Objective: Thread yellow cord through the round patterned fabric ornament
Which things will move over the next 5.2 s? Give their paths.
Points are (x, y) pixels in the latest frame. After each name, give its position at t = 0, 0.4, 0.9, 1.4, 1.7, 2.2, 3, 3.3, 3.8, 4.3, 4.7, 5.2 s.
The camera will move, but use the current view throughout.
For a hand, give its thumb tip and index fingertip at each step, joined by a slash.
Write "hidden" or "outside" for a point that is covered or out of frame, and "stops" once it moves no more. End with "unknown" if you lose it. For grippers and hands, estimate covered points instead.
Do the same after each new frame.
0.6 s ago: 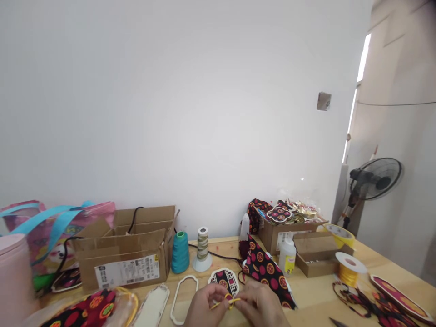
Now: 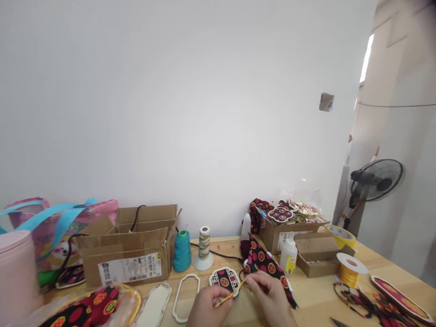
yellow cord: (232, 293) (236, 289) (237, 286) (231, 293) (233, 296) (234, 294) (237, 295) (236, 294) (234, 296) (240, 300) stops
left hand: (233, 299)/(234, 298) (230, 290)/(230, 295) (226, 289)/(227, 297) (229, 291)/(231, 298) (231, 294)/(233, 299) (232, 292)/(237, 298) (234, 295)/(240, 296) (232, 293)/(236, 297) (234, 295)/(239, 301) (239, 303)/(243, 302) (241, 301)/(245, 302) (238, 296)/(241, 300)
right hand: (246, 275)/(243, 287) (251, 271)/(247, 282) (255, 269)/(250, 277) (239, 297)/(233, 277) (237, 292)/(232, 298) (238, 286)/(236, 294) (242, 283)/(239, 293) (242, 285)/(239, 294) (238, 294)/(235, 302) (241, 287)/(238, 296) stops

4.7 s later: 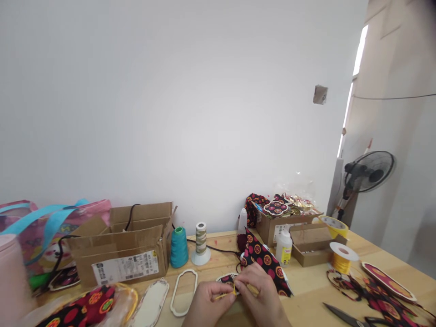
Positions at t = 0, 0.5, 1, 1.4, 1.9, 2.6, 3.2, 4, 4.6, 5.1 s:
yellow cord: (234, 291) (234, 291) (235, 291) (232, 291) (229, 292) (229, 293) (232, 295) (230, 295) (229, 294) (225, 295)
right hand: (236, 280)/(233, 288) (236, 279)/(234, 288) (238, 279)/(235, 287) (234, 285)/(230, 292) (233, 285)/(232, 293) (233, 286)/(237, 297) (235, 287)/(236, 293) (232, 287)/(235, 295) (233, 289)/(235, 297) (233, 287)/(240, 306)

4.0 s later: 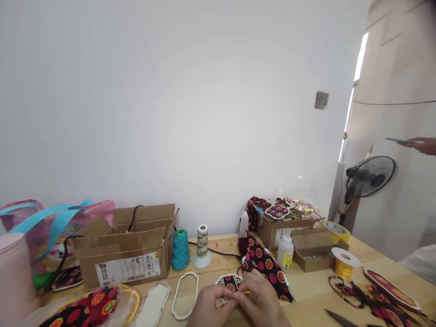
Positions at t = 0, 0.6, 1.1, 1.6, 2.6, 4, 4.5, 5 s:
right hand: (234, 290)/(237, 299) (235, 292)/(237, 300) (235, 290)/(242, 310) (251, 270)/(247, 279) (233, 299)/(228, 298) (246, 310)/(229, 290) (230, 304)/(229, 302) (234, 297)/(233, 304)

